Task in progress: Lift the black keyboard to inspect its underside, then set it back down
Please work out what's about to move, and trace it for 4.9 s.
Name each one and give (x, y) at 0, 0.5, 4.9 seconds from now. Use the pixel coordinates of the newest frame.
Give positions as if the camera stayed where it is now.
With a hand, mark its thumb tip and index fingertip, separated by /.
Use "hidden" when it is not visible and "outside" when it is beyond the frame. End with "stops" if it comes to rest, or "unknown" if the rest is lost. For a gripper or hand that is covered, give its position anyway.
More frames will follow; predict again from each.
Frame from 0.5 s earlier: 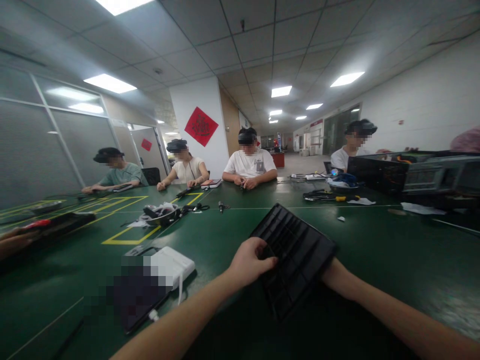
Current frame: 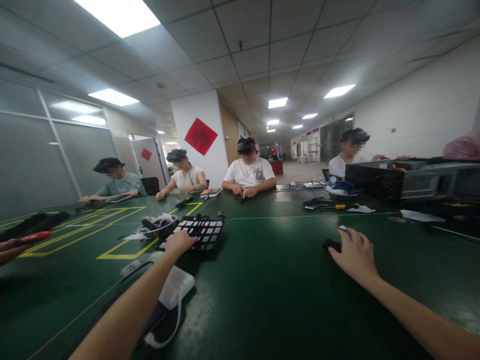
black keyboard: (197, 235) hidden (288, 261)
right hand: (333, 247)/(339, 231) (332, 251)/(333, 240) (305, 274)/(298, 254)

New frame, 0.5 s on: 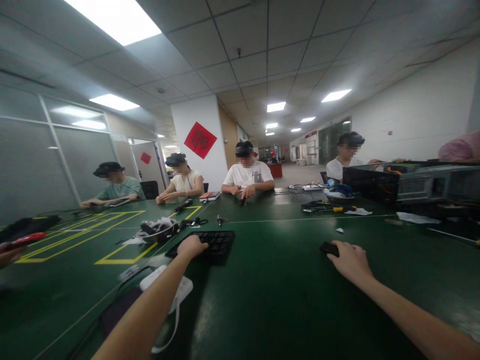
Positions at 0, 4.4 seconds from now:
right hand: (330, 254)/(331, 243) (303, 277)/(297, 257)

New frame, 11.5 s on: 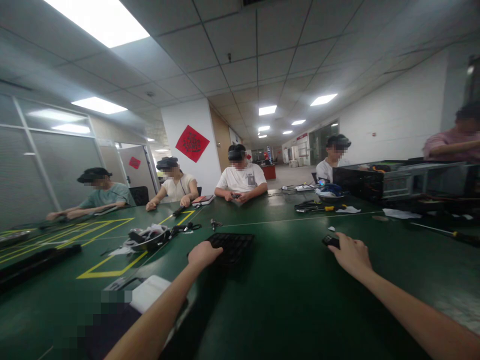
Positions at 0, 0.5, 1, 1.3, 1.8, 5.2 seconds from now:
black keyboard: (227, 249) (220, 246) (217, 248) (215, 249) (264, 243) (303, 281)
small black handheld device: (331, 241) (336, 242) (334, 242) (333, 242) (312, 249) hidden
left hand: (222, 249)/(214, 254) (213, 242)/(209, 239) unknown
right hand: (332, 246)/(336, 235) (335, 242)/(341, 231) (337, 247)/(339, 234) (335, 246)/(337, 235) (315, 257)/(309, 243) unknown

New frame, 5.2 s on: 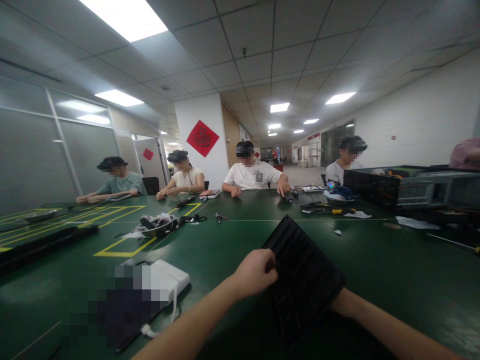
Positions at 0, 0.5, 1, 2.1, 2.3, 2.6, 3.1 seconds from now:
black keyboard: (302, 279) (301, 278) (292, 268) (200, 241) (225, 231) (268, 245) (291, 279)
small black handheld device: hidden hidden hidden (329, 248) (325, 250) (303, 256) hidden
left hand: (271, 272)/(275, 268) (284, 274)/(277, 263) (277, 268)/(271, 257) (203, 241)/(200, 238) (225, 235)/(218, 239) (260, 246)/(255, 248) (287, 288)/(282, 266)

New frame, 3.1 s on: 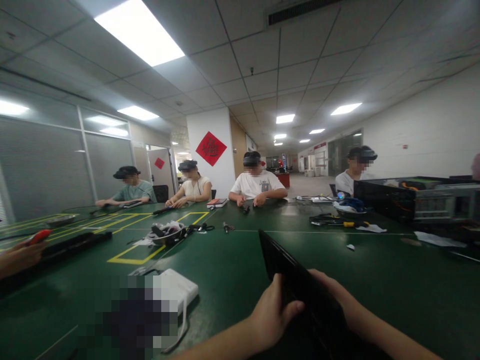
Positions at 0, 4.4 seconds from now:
black keyboard: (304, 295) (298, 283)
left hand: (300, 304)/(294, 281) (281, 284)/(272, 276)
right hand: (310, 297)/(301, 277) (315, 287)/(308, 270)

